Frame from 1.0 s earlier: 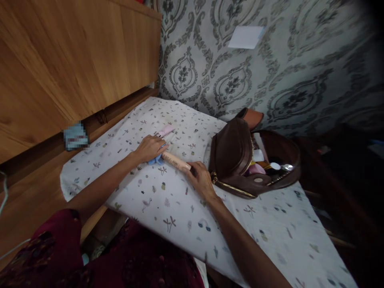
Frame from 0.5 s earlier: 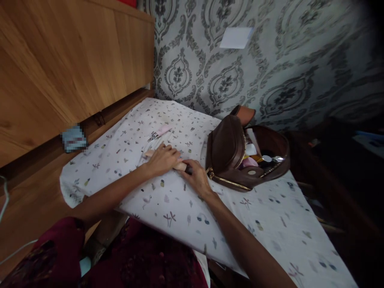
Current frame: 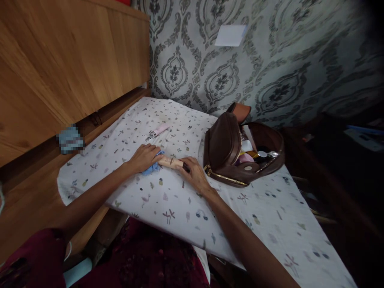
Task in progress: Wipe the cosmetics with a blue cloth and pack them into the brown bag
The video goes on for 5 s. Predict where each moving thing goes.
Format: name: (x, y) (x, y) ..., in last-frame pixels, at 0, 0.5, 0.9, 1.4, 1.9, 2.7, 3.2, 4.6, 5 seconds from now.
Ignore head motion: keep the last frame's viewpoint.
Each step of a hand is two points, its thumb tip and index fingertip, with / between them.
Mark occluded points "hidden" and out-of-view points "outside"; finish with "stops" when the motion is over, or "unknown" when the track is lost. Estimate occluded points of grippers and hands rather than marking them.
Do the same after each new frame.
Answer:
peach cosmetic tube: (168, 162) (166, 163) (164, 162) (164, 165) (167, 161) (176, 163) (172, 163) (183, 167) (175, 167)
blue cloth: (152, 167) (149, 167) (166, 165) (139, 167) (149, 163) (160, 168) (153, 165) (171, 172) (160, 173)
left hand: (163, 156)/(159, 154) (157, 152)/(152, 153) (174, 160)/(169, 156) (151, 167)/(149, 161) (152, 153)/(154, 154) (173, 171)/(170, 158) (165, 167)/(158, 155) (175, 173)/(177, 162) (160, 172)/(164, 163)

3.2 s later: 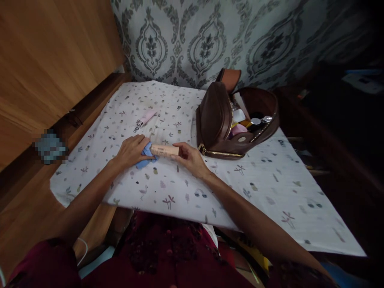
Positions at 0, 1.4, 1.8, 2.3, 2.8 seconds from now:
peach cosmetic tube: (163, 150) (174, 153) (166, 154) (166, 154) (180, 145)
blue cloth: (145, 157) (163, 160) (153, 163) (152, 165) (169, 170)
left hand: (157, 157)/(148, 145) (167, 161)/(169, 149) (153, 162)/(156, 152) (155, 162)/(156, 152) (169, 163)/(173, 154)

